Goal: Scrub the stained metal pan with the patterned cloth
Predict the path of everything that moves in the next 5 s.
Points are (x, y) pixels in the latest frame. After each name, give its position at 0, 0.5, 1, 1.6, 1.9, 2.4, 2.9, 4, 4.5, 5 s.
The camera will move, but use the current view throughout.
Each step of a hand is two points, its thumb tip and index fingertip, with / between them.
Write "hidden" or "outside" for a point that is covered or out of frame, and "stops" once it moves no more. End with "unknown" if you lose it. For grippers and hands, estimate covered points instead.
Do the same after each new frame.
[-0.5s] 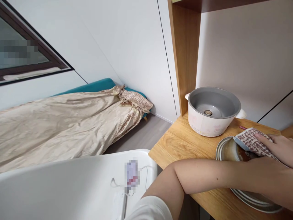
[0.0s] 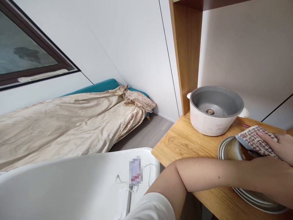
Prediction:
patterned cloth: (256, 140) (256, 138) (254, 136) (248, 139) (249, 137) (251, 137) (248, 138) (251, 144) (255, 142) (253, 142)
right hand: (258, 132)/(266, 140) (260, 130)/(271, 142) (261, 129)/(271, 141) (254, 132)/(258, 138) (257, 130)/(265, 142) (260, 128)/(266, 142) (257, 130)/(262, 140) (259, 137)/(260, 141) stops

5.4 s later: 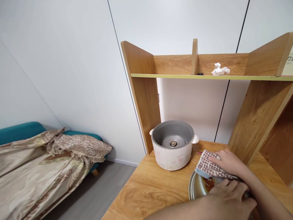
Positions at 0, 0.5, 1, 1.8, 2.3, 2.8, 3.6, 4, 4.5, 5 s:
left hand: (256, 219)/(248, 206) outside/(251, 203) outside/(251, 205) outside/(253, 204) outside/(253, 203) stops

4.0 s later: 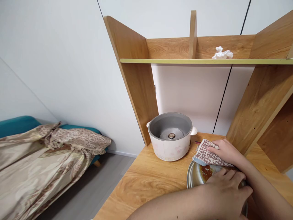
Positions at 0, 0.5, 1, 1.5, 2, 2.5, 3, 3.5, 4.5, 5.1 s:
left hand: outside/(248, 192) outside/(248, 191) outside/(248, 191) outside/(248, 192) outside/(248, 191) outside/(248, 190) outside/(247, 190) (254, 217)/(245, 190) (246, 204)/(242, 190) (248, 199)/(241, 189)

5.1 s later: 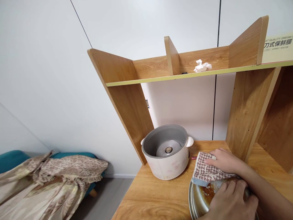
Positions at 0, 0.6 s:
left hand: (258, 213)/(250, 201) outside/(251, 203)

